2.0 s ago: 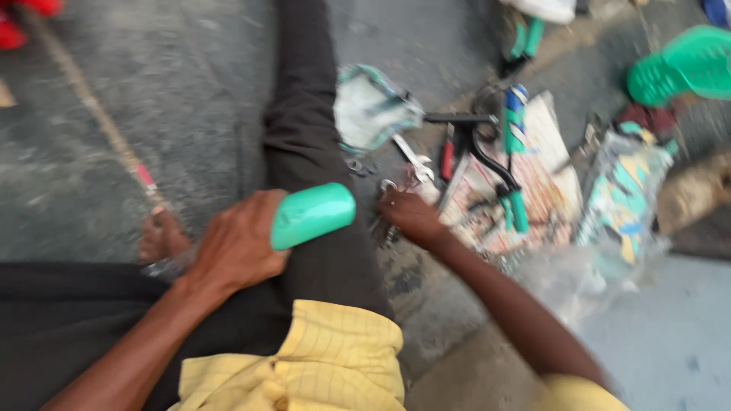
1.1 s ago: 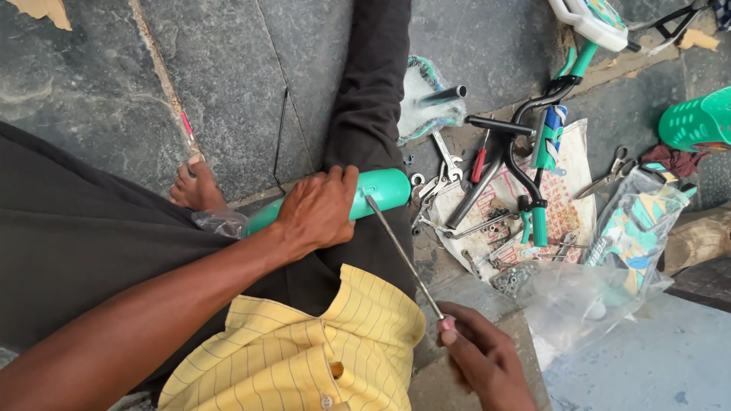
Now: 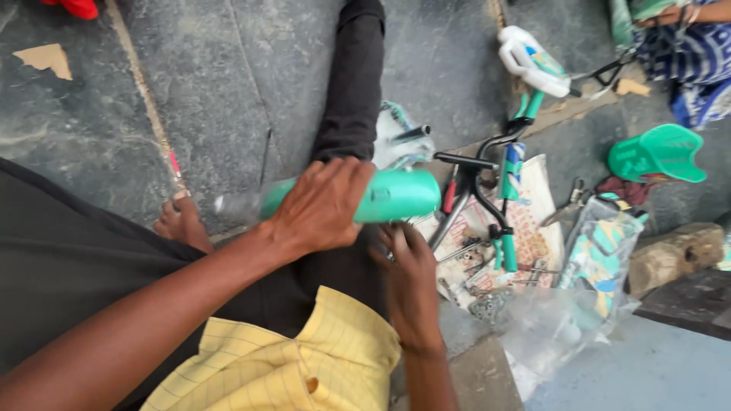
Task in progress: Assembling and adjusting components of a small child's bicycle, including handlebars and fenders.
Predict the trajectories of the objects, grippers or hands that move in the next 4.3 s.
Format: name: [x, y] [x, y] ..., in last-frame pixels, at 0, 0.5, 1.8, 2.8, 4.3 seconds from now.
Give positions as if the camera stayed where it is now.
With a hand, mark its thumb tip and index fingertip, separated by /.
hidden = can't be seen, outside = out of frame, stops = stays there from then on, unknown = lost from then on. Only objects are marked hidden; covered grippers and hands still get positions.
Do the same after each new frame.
green plastic fender: [356, 196] [405, 216] [412, 265] [409, 292] [387, 146]
clear plastic fender sleeve: [240, 205] [272, 190] [309, 171] [349, 191] [376, 105]
long pink-handled screwdriver: [386, 251] [401, 282] stops
left hand: [354, 210]/[364, 170] [367, 213]/[363, 182] [367, 216]/[361, 213] [373, 245]/[372, 238] [344, 155]/[389, 47]
right hand: [395, 232]/[389, 217] [473, 247]/[463, 235] [434, 290]/[431, 261] [400, 300]/[396, 269] [412, 214]/[415, 198]

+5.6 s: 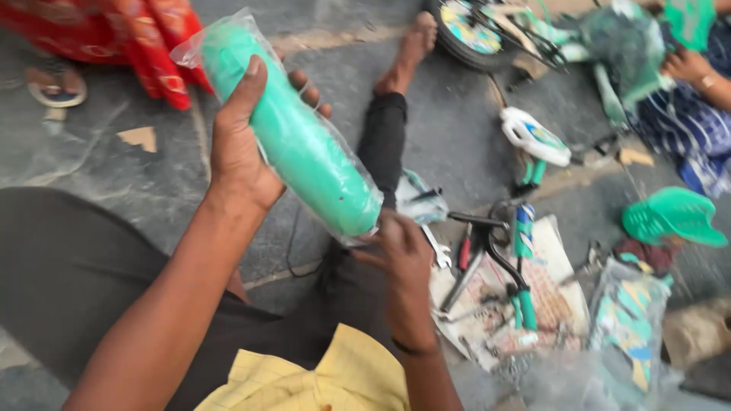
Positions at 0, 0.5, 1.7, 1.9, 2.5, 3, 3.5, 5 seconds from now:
green plastic fender: [292, 131] [288, 144] [389, 279] [406, 285] [423, 306] [398, 306] [396, 299] [331, 269]
clear plastic fender sleeve: [286, 128] [288, 144] [390, 274] [407, 280] [424, 301] [399, 300] [397, 294] [328, 262]
left hand: [256, 63]/[277, 53] [236, 89]/[267, 74] [378, 316]/[384, 291] [404, 321]/[415, 292] [414, 337]/[432, 313] [414, 285]/[416, 299] [409, 293]/[413, 300] [327, 251]/[340, 266]
right hand: [396, 224]/[378, 216] [380, 224]/[380, 224] [477, 266]/[462, 252] [445, 257]/[442, 240] [476, 255]/[465, 267] [444, 237]/[436, 267] [430, 235]/[413, 256] [631, 159]/[587, 155]

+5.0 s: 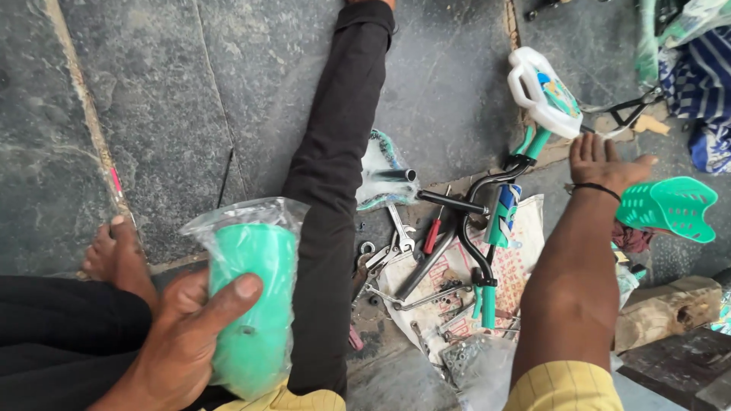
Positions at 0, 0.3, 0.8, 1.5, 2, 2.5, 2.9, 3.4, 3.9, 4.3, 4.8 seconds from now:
green plastic fender: [254, 306] [258, 293] [262, 297] [235, 298] [236, 305] [236, 315] [265, 348] [263, 354] [278, 353] [310, 330] [327, 318]
clear plastic fender sleeve: [251, 295] [258, 283] [262, 287] [233, 284] [234, 293] [234, 303] [269, 337] [268, 343] [281, 343] [313, 323] [330, 311]
pink-handled pliers: hidden hidden hidden [460, 279] [442, 281] [469, 294] [422, 354] [433, 357] [376, 356] [395, 351] [408, 344]
left hand: [250, 283]/[269, 297] [250, 270]/[267, 287] [257, 276]/[263, 300] [225, 285]/[238, 278] [232, 273]/[253, 280] [233, 277]/[252, 281] [283, 307]/[298, 321] [280, 328]/[299, 341] [282, 350]/[301, 333] outside/[299, 390] outside
right hand: [659, 157]/[608, 139] [643, 145]/[594, 123] [648, 190]/[606, 167] [546, 278]/[542, 283] [454, 263]/[460, 266] [462, 305]/[465, 299] [416, 392]/[423, 366] outside/[429, 361] [434, 410]/[403, 368] [454, 399]/[421, 365] [428, 384]/[417, 358]

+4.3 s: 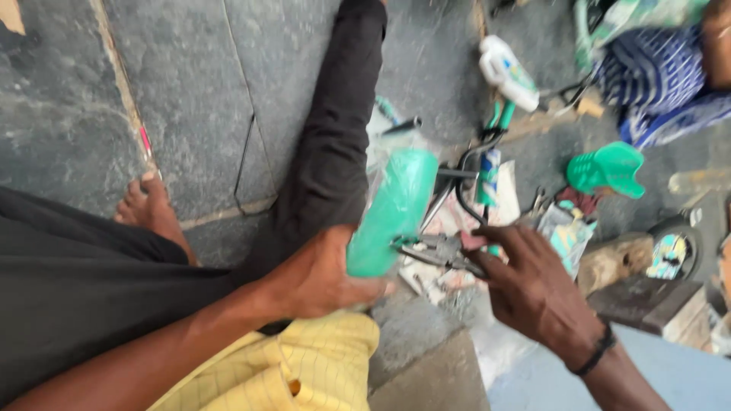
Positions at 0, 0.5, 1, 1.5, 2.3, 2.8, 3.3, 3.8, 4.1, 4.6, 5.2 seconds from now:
green plastic fender: [388, 223] [397, 218] [405, 216] [414, 223] [414, 228] [416, 228] [386, 214] [378, 203] [382, 184] [370, 209] [346, 220]
clear plastic fender sleeve: [391, 217] [399, 212] [407, 210] [416, 216] [416, 221] [418, 221] [386, 217] [372, 207] [376, 186] [366, 212] [346, 222]
pink-handled pliers: [445, 250] [454, 244] [462, 252] [462, 262] [456, 264] [456, 266] [461, 206] [455, 205] [459, 199] [439, 203] [441, 235]
left hand: [390, 289]/[382, 274] [396, 283]/[391, 278] [408, 284]/[395, 268] [411, 289]/[400, 268] [405, 288]/[396, 265] [409, 290]/[398, 265] [302, 290]/[304, 276] [265, 261]/[264, 216] [318, 256]/[277, 197] [378, 192]/[334, 103] [339, 279]/[336, 268]
right hand: [496, 279]/[471, 251] [472, 276]/[465, 251] [481, 271]/[471, 237] [465, 265]/[465, 250] [460, 271]/[464, 269] [462, 272]/[462, 266] [451, 249]/[445, 239] [444, 249]/[438, 241] [444, 240]/[438, 234] [461, 238]/[457, 229] [425, 248]/[429, 248]

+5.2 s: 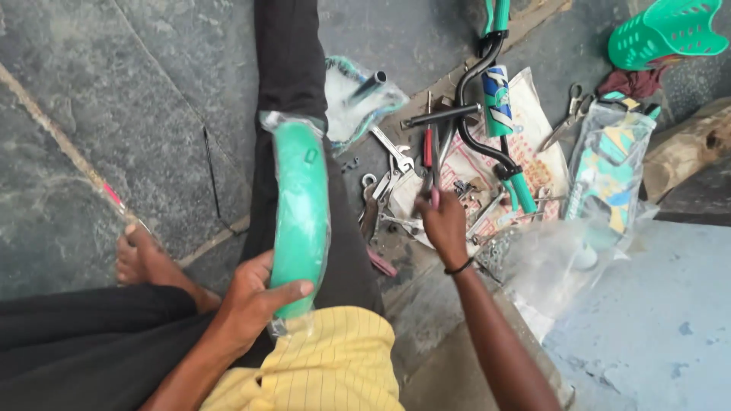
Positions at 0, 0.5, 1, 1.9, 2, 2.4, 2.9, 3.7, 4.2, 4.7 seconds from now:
green plastic fender: [300, 217] [302, 214] [296, 220] [290, 229] [288, 236] [263, 194] [255, 193] [300, 202] [308, 200] [308, 170]
clear plastic fender sleeve: [300, 219] [301, 219] [296, 223] [289, 230] [287, 236] [259, 196] [251, 195] [299, 204] [309, 202] [306, 172]
long pink-handled screwdriver: [376, 259] [376, 259] [376, 259] [376, 259] [376, 259] [376, 259] [344, 218] hidden hidden hidden
pink-handled pliers: [433, 183] [425, 69] [485, 11] hidden hidden hidden hidden hidden hidden hidden
small black bolt: hidden hidden hidden hidden hidden hidden hidden hidden [340, 259] [330, 270]
left hand: [308, 286]/[309, 269] [302, 291]/[307, 265] [296, 286]/[299, 271] [287, 302]/[292, 277] [285, 310]/[291, 277] [277, 285]/[282, 257] [272, 286]/[275, 256] [312, 267]/[312, 239] [323, 273]/[321, 249] [318, 264]/[317, 243]
right hand: [418, 203]/[425, 200] [417, 87]/[424, 88] outside [413, 103]/[410, 98] [455, 164]/[452, 155] [426, 245]/[426, 240] [349, 236]/[357, 230] [492, 185]/[501, 184] [355, 275]/[354, 263] [337, 291]/[331, 279]

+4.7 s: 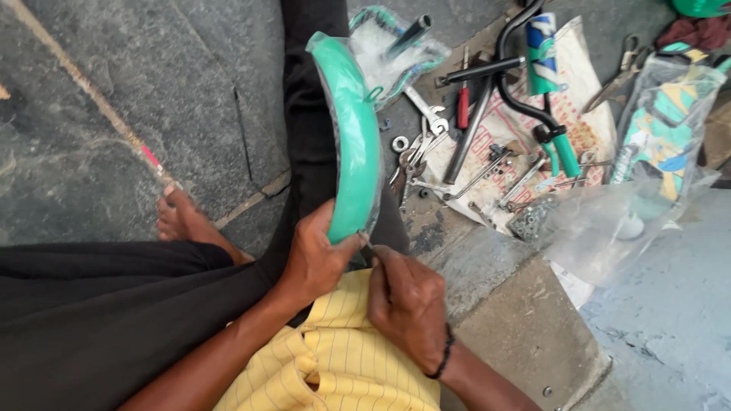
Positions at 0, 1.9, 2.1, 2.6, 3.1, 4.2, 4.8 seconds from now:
green plastic fender: [356, 139] [222, 84] stops
clear plastic fender sleeve: [354, 142] [216, 89] stops
small black bolt: [367, 241] [258, 142] [258, 142] [258, 142] [258, 142] [258, 142] hidden
clear plastic bag of hardware: [583, 226] hidden [463, 184] [438, 174] [454, 210] [433, 177] [424, 181]
left hand: [362, 234]/[361, 214] [438, 144]/[438, 131] [456, 176]/[452, 171] [451, 200]/[437, 157] [413, 185]/[425, 171] [409, 200]/[445, 157] [406, 198]/[443, 159]

